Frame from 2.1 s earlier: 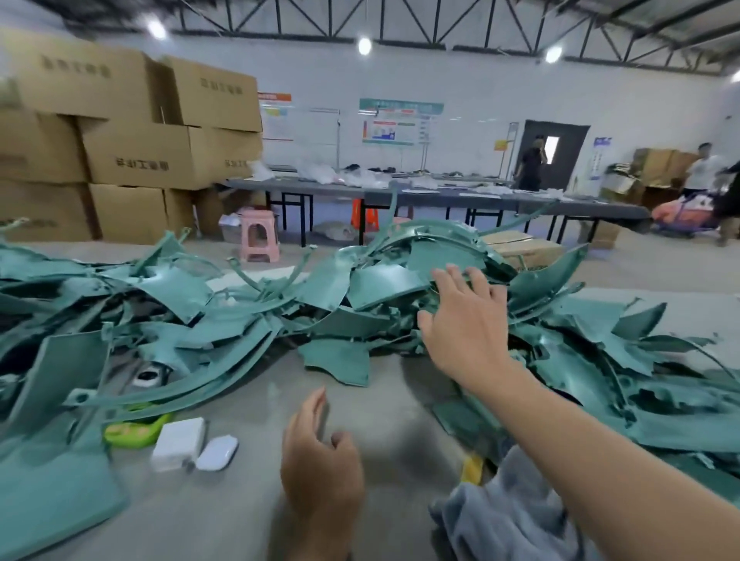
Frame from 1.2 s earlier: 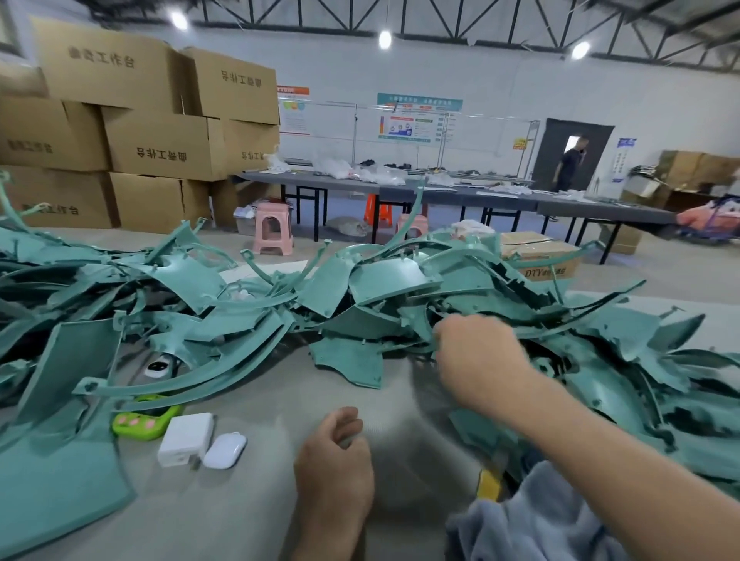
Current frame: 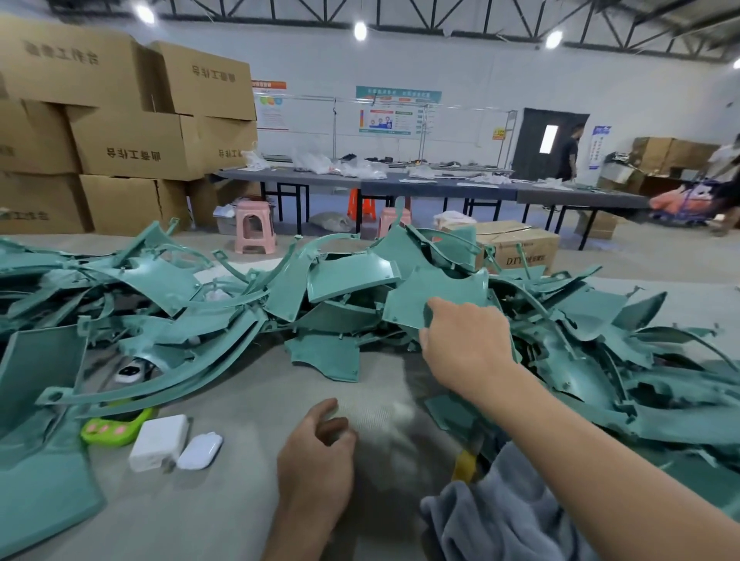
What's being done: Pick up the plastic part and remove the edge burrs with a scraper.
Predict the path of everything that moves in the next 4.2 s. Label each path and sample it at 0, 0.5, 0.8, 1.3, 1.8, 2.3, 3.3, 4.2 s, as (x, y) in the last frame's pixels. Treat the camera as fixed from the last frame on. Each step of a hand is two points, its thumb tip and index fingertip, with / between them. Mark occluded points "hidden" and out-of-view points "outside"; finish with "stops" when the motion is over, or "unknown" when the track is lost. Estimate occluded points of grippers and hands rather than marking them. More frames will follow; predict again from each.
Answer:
green plastic part with curved arm: (434, 297) (412, 320) (374, 319) (317, 401) (341, 447) (356, 438) (323, 396) (352, 386)
grey-blue rag: (509, 515) (509, 515) (509, 515) (509, 515) (509, 515) (509, 515) (509, 515) outside
left hand: (346, 428)/(338, 396) (344, 430)/(340, 402) (357, 447)/(358, 399) (307, 429)/(321, 411) (305, 434)/(315, 456) (219, 392)/(217, 397) (312, 409)/(323, 407) (294, 466)/(313, 425)
right hand: (433, 328)/(437, 323) (426, 326)/(438, 265) (408, 315)/(413, 282) (370, 451)/(383, 469) outside/(326, 520) (349, 548)/(341, 536) (453, 482)/(468, 520) (426, 474)/(474, 526)

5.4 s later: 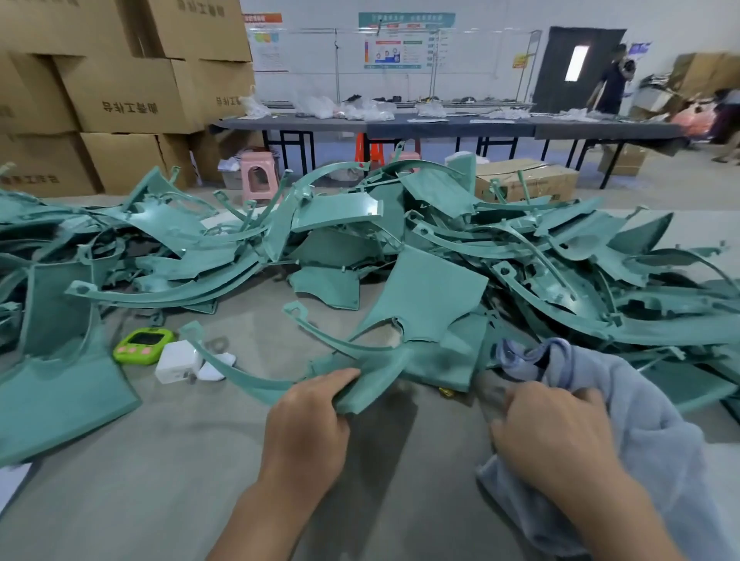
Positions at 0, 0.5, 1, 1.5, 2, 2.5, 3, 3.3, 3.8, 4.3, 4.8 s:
green plastic part with curved arm: (364, 379) (348, 359) (349, 364) (340, 348) (312, 333) (346, 350) (380, 377) (381, 368) (380, 358) (381, 357) (414, 389)
yellow-handled scraper: (449, 392) (449, 392) (449, 392) (449, 392) (449, 392) (463, 366) (480, 336) (424, 377) (406, 367) (448, 354) (486, 371)
green plastic panel with curved arm: (425, 291) (425, 291) (425, 291) (425, 291) (412, 265) (395, 327) stops
green plastic panel with long arm: (449, 356) (449, 356) (449, 356) (437, 369) (404, 300) (438, 339) stops
left hand: (324, 425)/(354, 375) (314, 389)/(341, 347) (320, 397)/(346, 354) (315, 365)/(330, 335) (288, 366)/(287, 315) (307, 386)/(333, 344) (361, 397)/(374, 370) (355, 390)/(373, 363) (364, 375)/(369, 362) (367, 376)/(372, 367) (373, 400)/(406, 372)
right hand: (512, 413)/(508, 417) (491, 381)/(497, 400) (610, 403)/(581, 384) (475, 383)/(449, 342) (421, 269)/(443, 284) (449, 365)/(477, 369) (483, 355)/(477, 373) (439, 390)/(447, 413) (416, 382)/(426, 408) (456, 368)/(467, 401) (472, 361)/(466, 369)

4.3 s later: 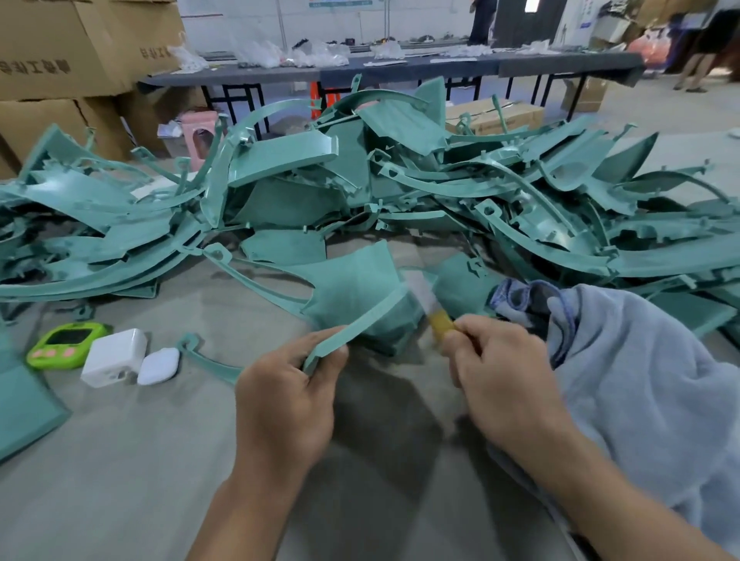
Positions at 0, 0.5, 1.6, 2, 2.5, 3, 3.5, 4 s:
green plastic part with curved arm: (356, 327) (399, 360) (297, 336) (345, 350) (330, 333) (336, 340) (339, 344) (327, 370)
yellow-handled scraper: (435, 315) (483, 331) (468, 300) (396, 357) (368, 381) (408, 325) (474, 284) (446, 305)
left hand: (341, 351)/(346, 341) (351, 380)/(387, 342) (295, 340)/(283, 354) (327, 365)/(346, 321) (324, 347)/(347, 341) (327, 355)/(337, 345) (329, 359)/(357, 359) (303, 374)/(309, 372)
right hand: (444, 330)/(460, 366) (462, 319)/(458, 330) (471, 300)/(459, 360) (413, 373)/(417, 394) (381, 388)/(406, 412) (421, 329)/(437, 370) (480, 301)/(475, 334) (438, 320)/(432, 340)

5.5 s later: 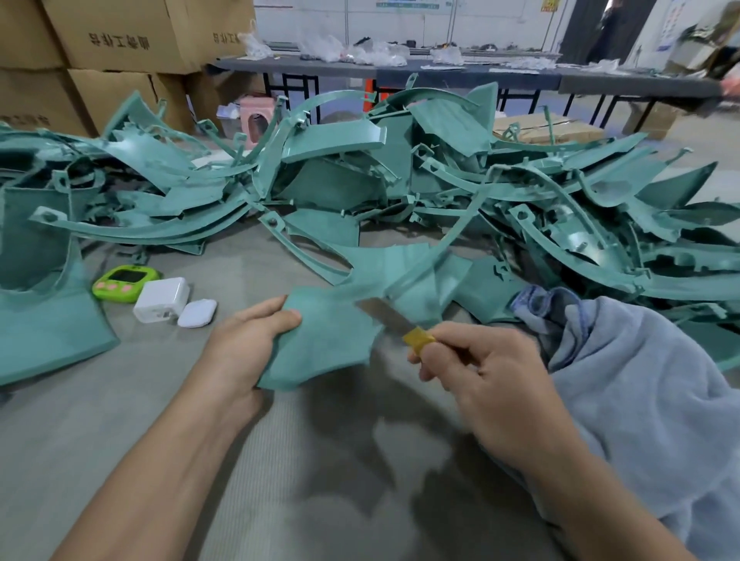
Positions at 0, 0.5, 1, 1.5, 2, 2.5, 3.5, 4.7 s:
green plastic part with curved arm: (324, 335) (324, 339) (333, 347) (333, 351) (341, 347) (333, 344) (362, 302) (358, 314)
yellow-handled scraper: (410, 333) (425, 338) (415, 337) (410, 355) (491, 300) (522, 290) (467, 298) (395, 319)
left hand: (300, 320)/(305, 303) (298, 319)/(301, 301) (311, 320)/(315, 297) (312, 325)/(317, 302) (312, 322)/(312, 301) (310, 320)/(311, 299) (322, 336)/(336, 324) (332, 384)/(351, 321)
right hand: (423, 346)/(421, 365) (434, 344)/(444, 368) (432, 347)/(437, 368) (426, 359)/(430, 380) (501, 312)/(504, 347) (535, 299)/(525, 328) (470, 312)/(464, 342) (407, 333)/(414, 356)

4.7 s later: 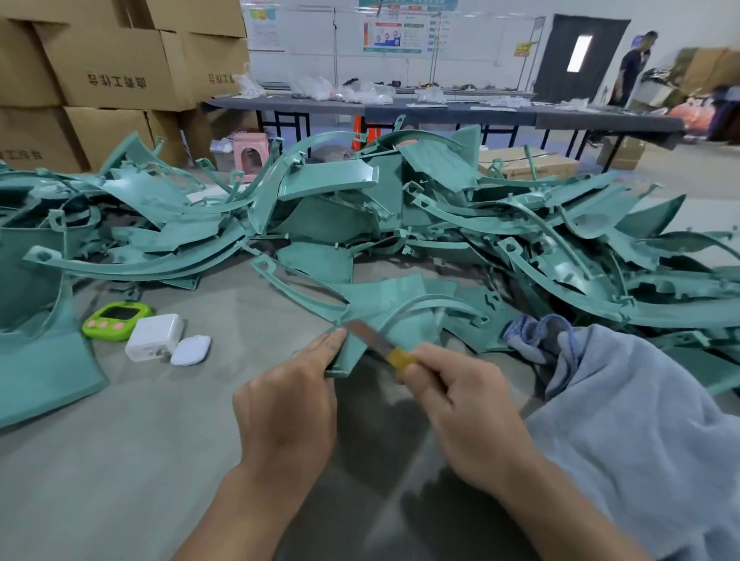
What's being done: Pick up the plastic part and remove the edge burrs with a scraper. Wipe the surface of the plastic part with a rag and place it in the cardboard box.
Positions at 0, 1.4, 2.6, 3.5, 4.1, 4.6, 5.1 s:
green plastic part with curved arm: (353, 347) (365, 359) (363, 351) (347, 337) (290, 335) (339, 365) (325, 389)
yellow-handled scraper: (391, 353) (449, 338) (513, 335) (535, 313) (458, 403) (458, 403) hidden
grey-blue rag: (636, 428) (636, 428) (636, 428) (636, 428) (611, 463) (560, 420) (478, 390)
left hand: (328, 420)/(346, 354) (310, 436)/(347, 349) (315, 426)/(348, 356) (333, 350)/(310, 387) (260, 324)/(256, 321) (308, 332)/(301, 367) (304, 346)/(329, 352)
right hand: (403, 367)/(410, 390) (462, 342)/(466, 372) (521, 338)/(517, 371) (544, 329)/(529, 355) (555, 323)/(551, 320) (526, 292)/(528, 292) (338, 406)/(301, 331)

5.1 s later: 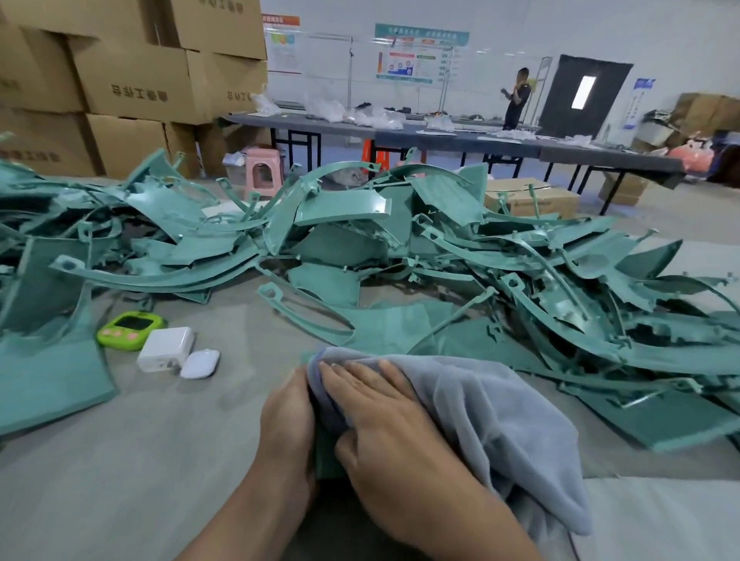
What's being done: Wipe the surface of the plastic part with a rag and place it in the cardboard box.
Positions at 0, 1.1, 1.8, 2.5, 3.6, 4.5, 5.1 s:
green plastic part with curved arm: (330, 411) (393, 407) (364, 391) (322, 357) (358, 372) (347, 396) (355, 391)
grey-blue rag: (480, 422) (490, 439) (465, 436) (464, 443) (436, 447) (461, 466) (479, 492)
left hand: (311, 367)/(335, 375) (378, 399)/(368, 395) (346, 373)/(363, 370) (276, 339)/(317, 345) (324, 341)/(392, 338) (370, 449)/(397, 400) (341, 428)/(368, 375)
right hand: (343, 429)/(311, 353) (500, 358)/(497, 366) (471, 342)/(451, 312) (321, 440)/(334, 440) (411, 354)/(426, 342) (385, 380)/(373, 357) (453, 394)/(444, 388)

